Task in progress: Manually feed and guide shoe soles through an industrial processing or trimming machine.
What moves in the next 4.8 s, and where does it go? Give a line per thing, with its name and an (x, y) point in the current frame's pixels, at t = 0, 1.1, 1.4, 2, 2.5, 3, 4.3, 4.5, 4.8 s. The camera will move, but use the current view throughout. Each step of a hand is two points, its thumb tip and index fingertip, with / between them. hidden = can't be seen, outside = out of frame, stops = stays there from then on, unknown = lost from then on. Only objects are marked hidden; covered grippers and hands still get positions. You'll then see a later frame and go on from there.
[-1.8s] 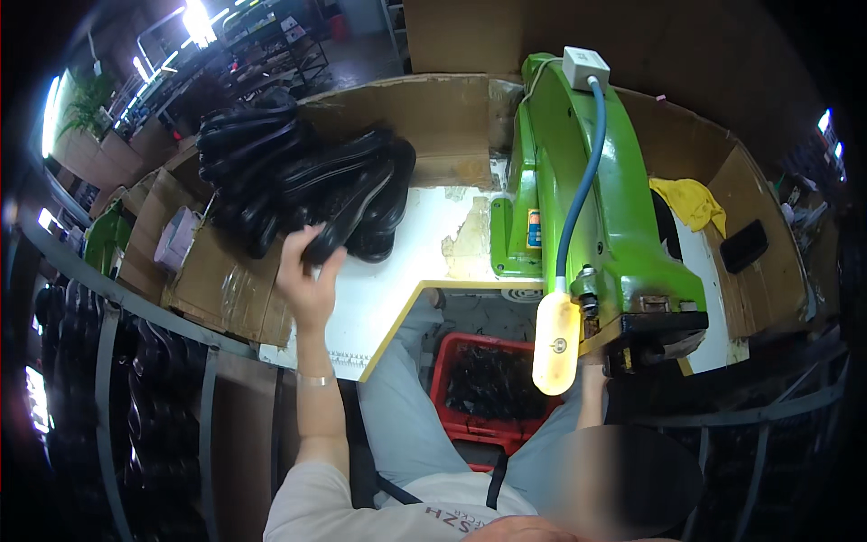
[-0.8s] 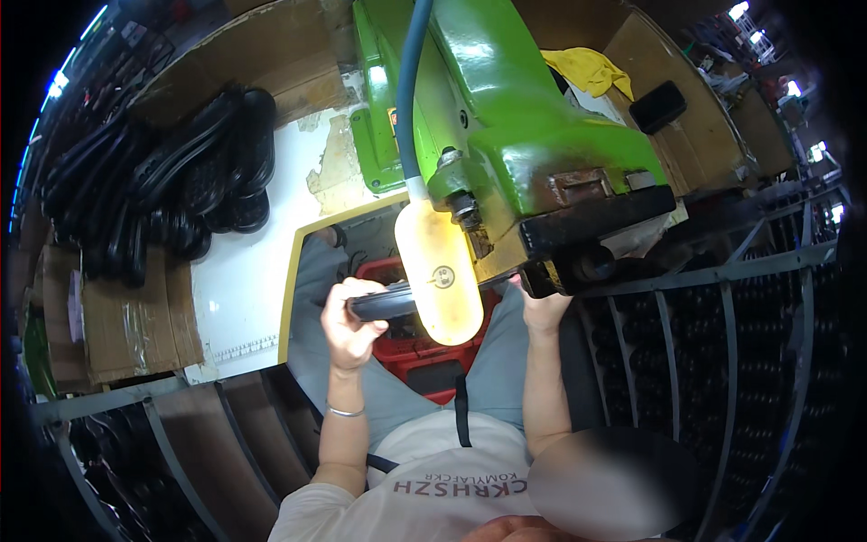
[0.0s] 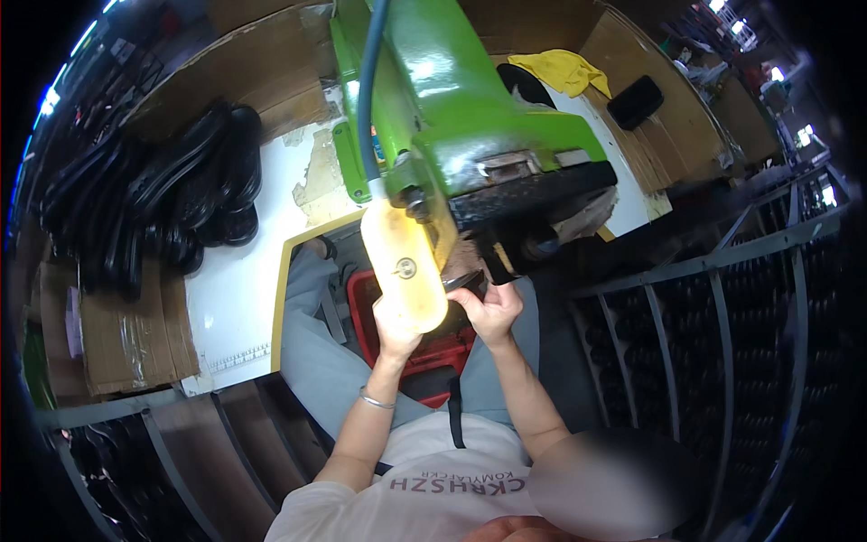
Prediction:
black rubber shoe sole: (454, 282) (475, 272) (424, 290) (483, 264) (428, 291) (432, 293) (440, 290) (440, 331) (470, 317)
left hand: (431, 301)/(419, 284) (415, 299)/(400, 289) (340, 317)/(331, 299) (465, 283)/(428, 258) (387, 311)/(355, 306) (361, 326)/(347, 317) (365, 343)/(337, 323) (424, 355)/(411, 351) (452, 349)/(443, 343)
right hand: (443, 292)/(475, 260) (537, 265)/(576, 237) (490, 288)/(530, 244) (566, 265)/(607, 236) (503, 274)/(536, 233) (434, 297)/(466, 266) (488, 279)/(518, 249) (490, 306)/(487, 284) (533, 300)/(515, 280)

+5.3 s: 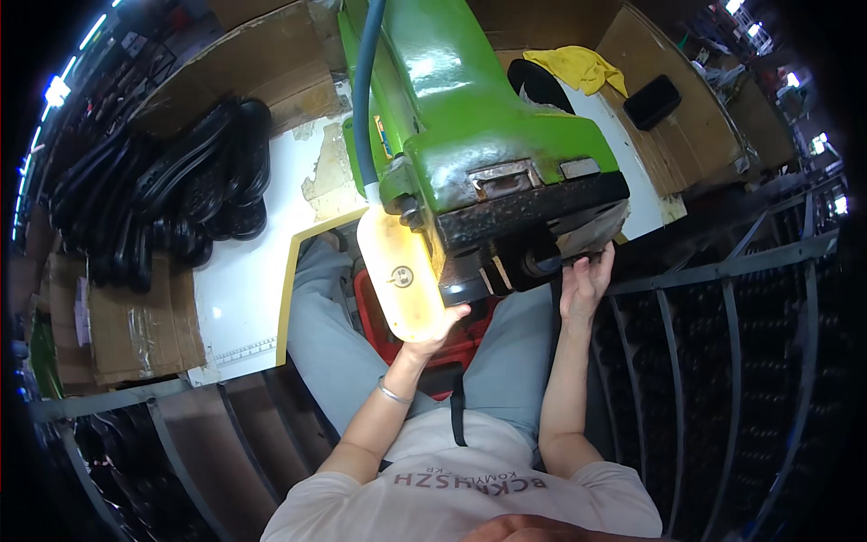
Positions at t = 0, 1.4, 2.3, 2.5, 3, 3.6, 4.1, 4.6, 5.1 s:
black rubber shoe sole: (488, 283) (573, 103) (553, 80) stops
black rubber shoe sole: (184, 156) (213, 177) (470, 284) (419, 294) (409, 301) (466, 288) (469, 282) (504, 266) (455, 280)
left hand: (464, 306)/(442, 279) (194, 230)/(174, 221) (419, 317)/(394, 285) (381, 326)/(355, 298) (384, 320)/(370, 302) (462, 297)/(447, 281) (415, 299)/(393, 287) (464, 282)/(443, 273) (404, 302)/(384, 291)
right hand: (585, 262)/(603, 227) (581, 108)/(579, 103) (539, 267)/(582, 222) (502, 270)/(542, 226) (457, 284)/(480, 260) (485, 298)/(475, 282) (530, 275)/(553, 244) (566, 256)/(591, 234) (542, 266)/(563, 236)

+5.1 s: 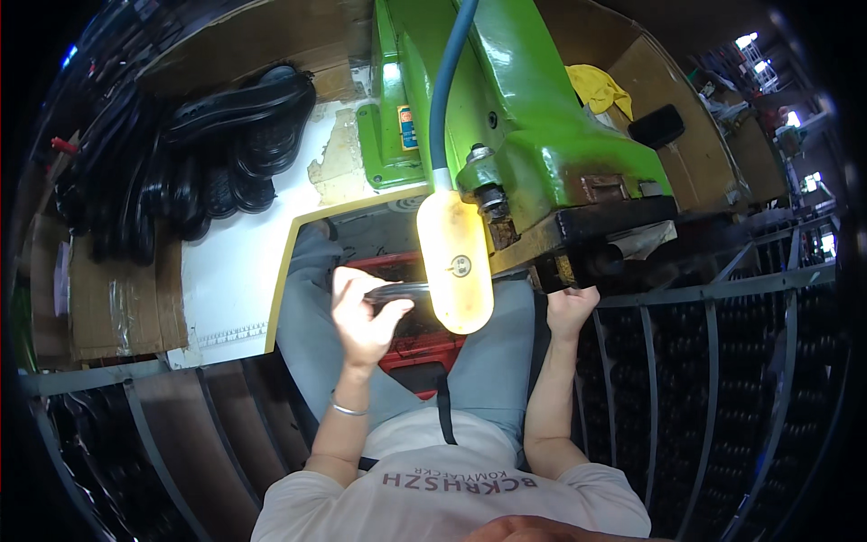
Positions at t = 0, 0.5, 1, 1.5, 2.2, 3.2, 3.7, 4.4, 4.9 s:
black rubber shoe sole: (467, 282) (424, 303) (488, 283) (478, 279) (426, 290) (502, 284) (444, 299) (499, 108) (499, 115)
left hand: (406, 300)/(387, 287) (364, 327)/(341, 309) (475, 291)/(439, 261) (411, 296)/(388, 272) (384, 306)/(376, 289) (422, 304)/(405, 279) (376, 342)/(361, 328) (404, 332)/(403, 327) (370, 287)/(366, 283)
right hand: (540, 275)/(562, 248) (508, 286)/(528, 256) (542, 260)/(546, 238) (541, 271)/(579, 244) (456, 293)/(490, 263) (548, 274)/(589, 261) (482, 297)/(518, 258) (510, 135)/(514, 115) (535, 192)/(535, 181)

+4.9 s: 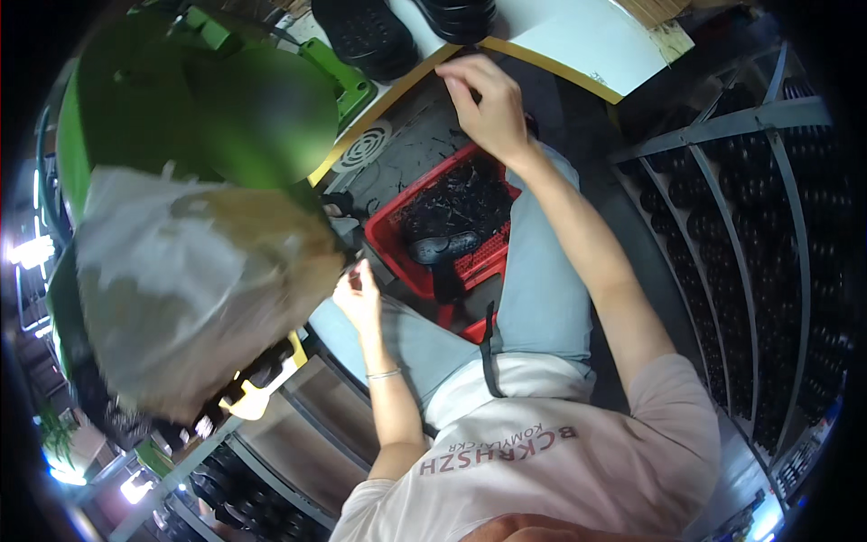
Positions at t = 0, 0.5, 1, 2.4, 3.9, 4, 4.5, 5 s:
black rubber shoe sole: (446, 247) (446, 247) (458, 245) (459, 248) (466, 270) (469, 267) (490, 273) (472, 276)
black rubber shoe sole: (447, 282) (447, 282) (447, 282) (447, 282) (447, 282) (447, 282) (464, 278) (443, 280)
left hand: (366, 262)/(361, 261) (436, 292)/(435, 294) (471, 314)/(466, 308) (330, 347)/(335, 350) stops
right hand: (452, 81)/(444, 70) (471, 160)/(470, 155) (479, 241)/(479, 242) (477, 256)/(477, 255) (469, 295)/(472, 295) (471, 292)/(473, 288) (464, 308)/(464, 305) (451, 312)/(452, 312)

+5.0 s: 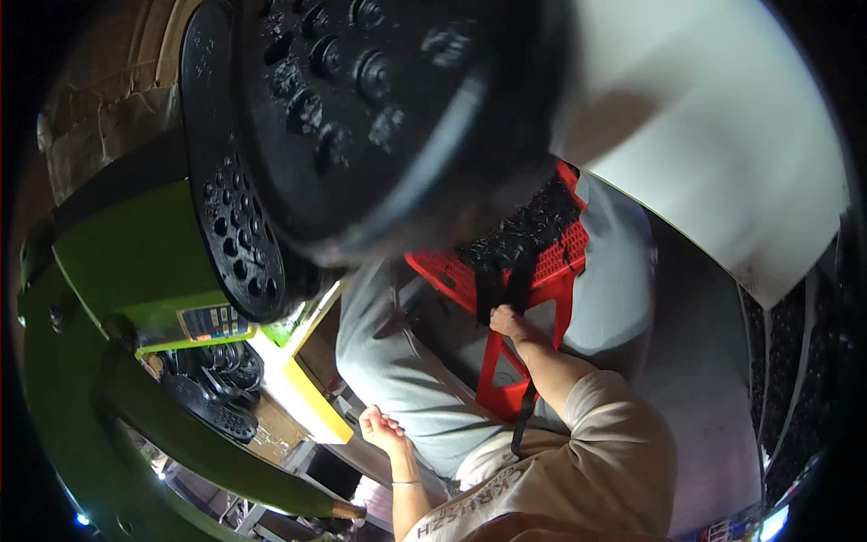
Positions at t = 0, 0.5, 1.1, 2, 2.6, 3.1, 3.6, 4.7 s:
black rubber shoe sole: (520, 282) (491, 294) (470, 386) (495, 391) (513, 394) (420, 508) (399, 483) (423, 414)
black rubber shoe sole: (488, 291) (448, 315) (204, 394) (169, 290) stops
left hand: (368, 410)/(373, 414) (465, 345)/(458, 311) (241, 504)/(227, 517) outside outside (406, 536)/(382, 521) (394, 489)/(352, 491) (412, 425)/(380, 418)
right hand: (496, 326)/(498, 325) (474, 333)/(470, 321) (482, 398)/(476, 376) (503, 377)/(500, 350) (517, 403)/(504, 386) (504, 511)/(496, 498) (458, 493)/(477, 474) (422, 406)/(413, 385)

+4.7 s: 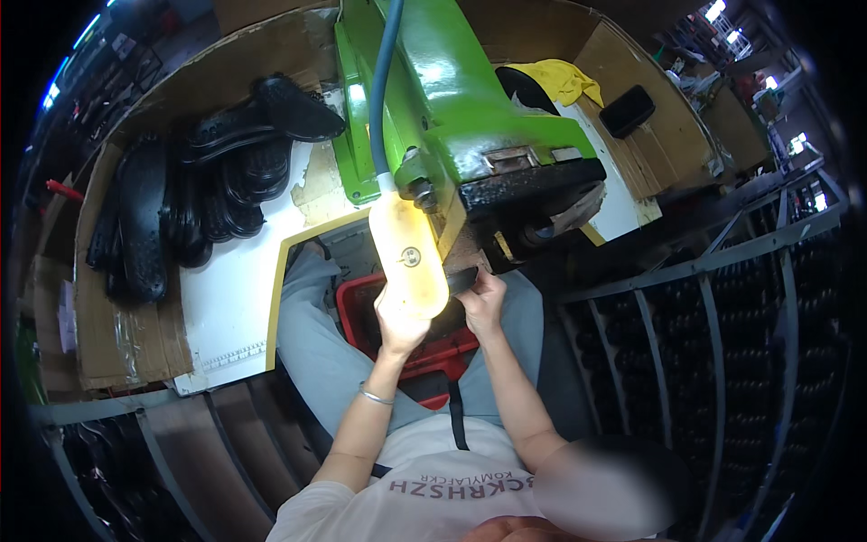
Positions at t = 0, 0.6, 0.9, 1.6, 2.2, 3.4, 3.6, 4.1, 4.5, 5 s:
black rubber shoe sole: (454, 282) (502, 270) (463, 277) (454, 284) (447, 283) (419, 309) (437, 298) (404, 283) (450, 287) (461, 286)
left hand: (437, 295)/(421, 276) (444, 302)/(420, 271) (394, 316)/(368, 296) (416, 296)/(406, 278) (441, 293)/(422, 284) (414, 319)/(398, 301) (438, 313)/(419, 302) (429, 292)/(412, 281) (431, 301)/(418, 291) (436, 298)/(421, 278)
right hand: (445, 287)/(452, 263) (544, 257)/(572, 246) (503, 268)/(538, 238) (430, 288)/(460, 262) (494, 274)/(496, 257) (444, 312)/(454, 281) (462, 303)/(461, 281) (500, 270)/(484, 238) (466, 283)/(474, 261) (471, 292)/(477, 267)

